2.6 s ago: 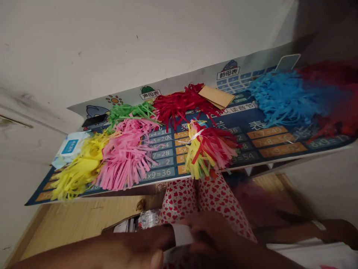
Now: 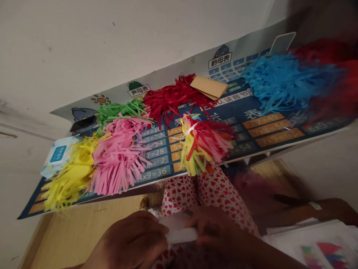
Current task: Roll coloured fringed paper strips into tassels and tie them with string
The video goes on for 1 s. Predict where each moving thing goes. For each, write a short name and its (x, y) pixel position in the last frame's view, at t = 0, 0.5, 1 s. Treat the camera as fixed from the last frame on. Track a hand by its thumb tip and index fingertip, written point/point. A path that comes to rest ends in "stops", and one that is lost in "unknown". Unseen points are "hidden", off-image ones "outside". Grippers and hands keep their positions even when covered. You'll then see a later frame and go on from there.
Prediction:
left hand: (163, 250)/(171, 246) (164, 254)/(173, 245) (165, 261)/(173, 253)
right hand: (197, 245)/(201, 242) (199, 244)/(201, 242) (195, 254)/(185, 241)

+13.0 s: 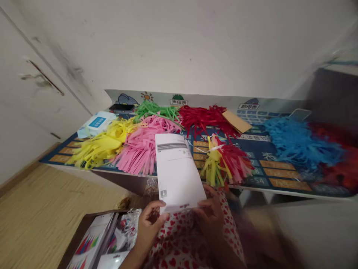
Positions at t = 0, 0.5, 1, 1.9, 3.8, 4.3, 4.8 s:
white printed packaging card: (177, 172) (176, 169) (179, 160) (180, 165) (264, 224) (208, 234) (210, 209)
left hand: (166, 213)/(164, 207) (171, 217)/(169, 214) (169, 205)/(171, 212) (179, 205)/(174, 197) (187, 207)/(190, 218) (215, 205)/(199, 211) (214, 190)/(211, 192)
right hand: (196, 206)/(201, 208) (192, 200)/(206, 193) (191, 206)/(196, 210) (193, 200)/(205, 199) unknown

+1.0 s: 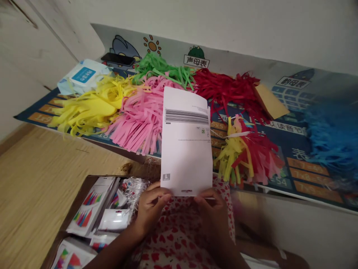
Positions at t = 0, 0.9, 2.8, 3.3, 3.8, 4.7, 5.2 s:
white printed packaging card: (187, 142) (187, 147) outside outside (225, 217) (228, 201) (229, 202)
left hand: (169, 193)/(171, 198) (181, 193)/(176, 181) (206, 237)/(201, 234) (246, 230)/(217, 233) (238, 198)/(231, 198) (227, 165)/(224, 179) (225, 168)/(228, 170)
right hand: (195, 197)/(199, 201) (198, 189)/(210, 189) unknown

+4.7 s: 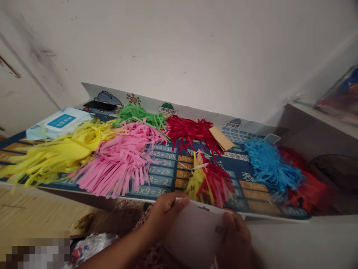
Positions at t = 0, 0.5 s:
left hand: (188, 197)/(189, 210) (188, 200)/(193, 201)

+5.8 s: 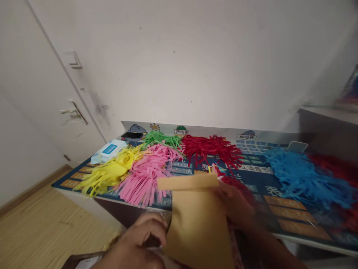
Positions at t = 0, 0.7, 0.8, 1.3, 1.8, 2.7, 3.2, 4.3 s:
white printed packaging card: hidden (183, 251) (183, 249) (181, 238) (180, 236) (184, 228) (214, 235) (207, 232)
tan kraft paper sheet: (197, 220) (201, 225) (201, 224) (199, 212) (191, 197) (193, 188) (212, 204) (211, 206)
right hand: (210, 187)/(203, 190) (191, 203)/(185, 200) (189, 203)/(185, 203) (194, 199)/(189, 203) (195, 206)/(198, 176) (207, 214)/(210, 193) (198, 236)/(197, 239) (196, 230)/(205, 240)

